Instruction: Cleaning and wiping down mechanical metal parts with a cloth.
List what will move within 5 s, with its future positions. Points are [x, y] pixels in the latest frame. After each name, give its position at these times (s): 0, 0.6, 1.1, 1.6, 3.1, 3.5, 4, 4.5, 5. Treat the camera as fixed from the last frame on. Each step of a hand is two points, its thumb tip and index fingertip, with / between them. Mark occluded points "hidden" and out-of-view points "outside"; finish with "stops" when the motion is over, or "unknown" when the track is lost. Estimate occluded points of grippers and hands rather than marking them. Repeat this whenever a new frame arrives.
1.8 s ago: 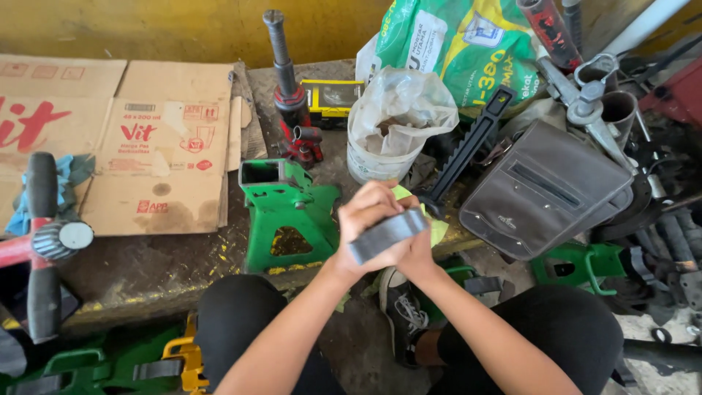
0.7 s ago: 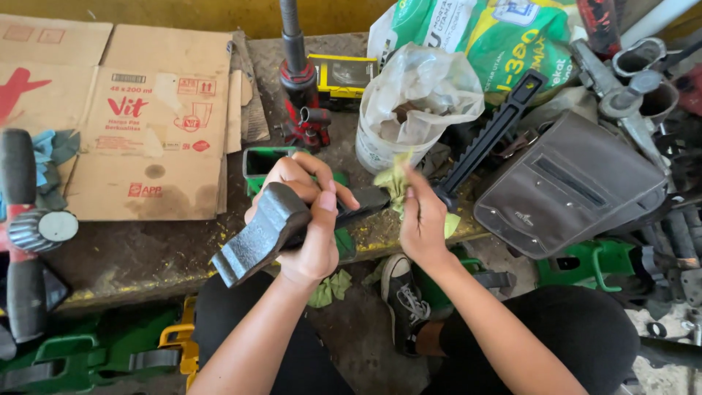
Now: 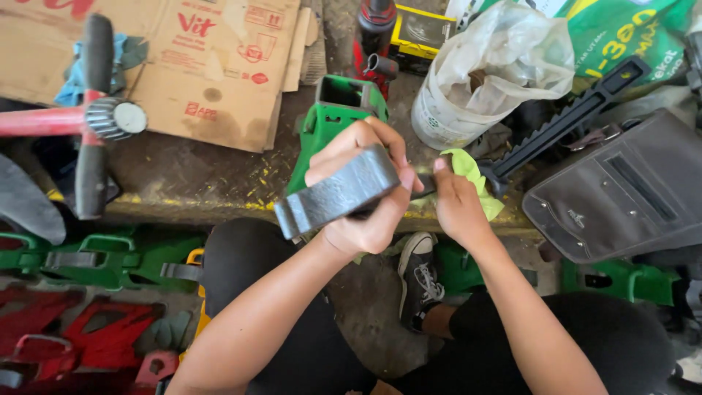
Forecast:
dark metal jack stand ratchet bar: [362, 191] [441, 201] [472, 182] [477, 159] [463, 162] [462, 159] [458, 160] stops
light green wiping cloth: [464, 168] [528, 172] [518, 160] [523, 124] [509, 133] [507, 131] [504, 126] [505, 121] [504, 118]
left hand: [405, 170]/[395, 181] [471, 187]/[454, 181] [465, 201]/[452, 139] [239, 220]/[185, 192] [151, 168]/[110, 188] [152, 171]/[64, 193] [158, 174]/[71, 193] [161, 178]/[73, 192] [169, 181]/[78, 181]
right hand: [441, 163]/[436, 193] [535, 201]/[525, 164] [489, 148]/[493, 153] [518, 112]/[519, 110] [500, 114]/[505, 114] [499, 112]/[504, 114] [500, 108]/[504, 109] [500, 104]/[507, 103] [504, 100]/[507, 105]

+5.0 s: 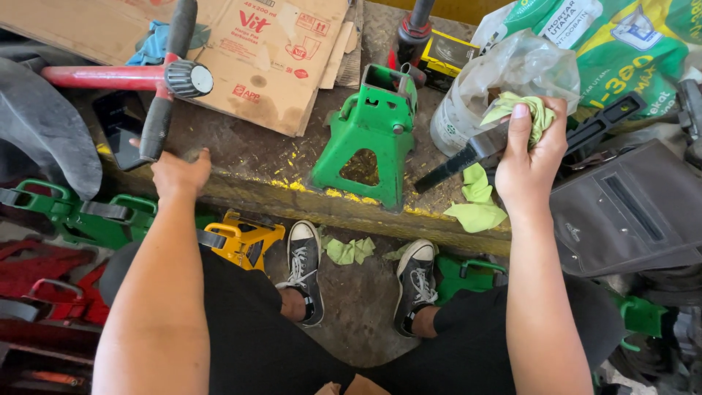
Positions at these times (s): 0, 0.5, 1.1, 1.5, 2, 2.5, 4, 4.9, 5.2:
dark metal jack stand ratchet bar: [475, 151] [476, 150] [476, 152] [474, 152] [487, 169] [480, 161] [421, 186] [488, 166] [499, 163]
light green wiping cloth: [522, 112] [521, 113] [521, 116] [519, 117] [499, 140] [496, 128] [442, 158] [503, 155] [521, 132]
left hand: [204, 155]/[126, 138] [206, 151]/[156, 160] [207, 150]/[145, 154] [211, 153]/[141, 156] [369, 234]/[361, 212] [314, 218]/[301, 198] [459, 200]/[439, 110] [492, 189]/[502, 156] [490, 186]/[494, 161]
right hand: [521, 106]/[522, 113] [520, 107]/[523, 112] [519, 110]/[523, 113] [518, 109]/[522, 113] [538, 129]/[501, 138] [514, 123]/[505, 119] [425, 174]/[436, 150] [527, 103]/[499, 135] [576, 91]/[535, 124]

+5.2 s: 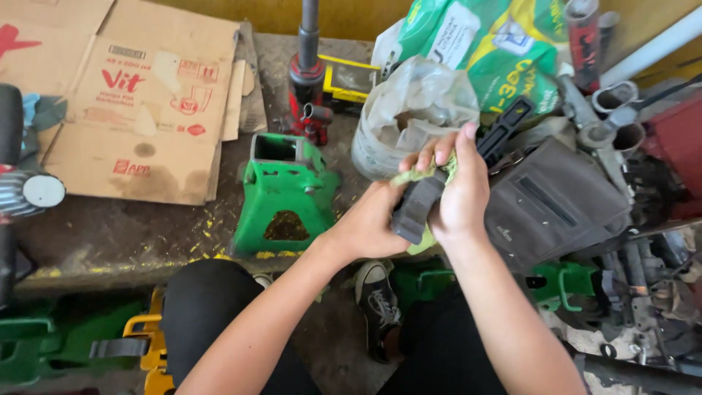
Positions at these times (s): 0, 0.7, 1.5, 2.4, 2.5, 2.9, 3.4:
dark metal jack stand ratchet bar: [417, 206] [425, 209] [434, 213] [392, 206] [390, 211] [387, 227] [363, 228]
light green wiping cloth: [430, 176] [369, 168] [461, 198] [403, 195] [397, 195] [410, 189] [413, 206]
left hand: [414, 227]/[413, 199] [388, 190]/[387, 157] [444, 253]/[445, 209] [420, 218]/[416, 187] [417, 220]/[417, 191] [401, 216]/[405, 190] [385, 215]/[391, 184]
right hand: [469, 130]/[440, 166] [346, 162]/[342, 149] [505, 168]/[478, 196] [422, 183]/[411, 205] [423, 190]/[410, 205] [433, 193]/[392, 200] [369, 219]/[362, 194]

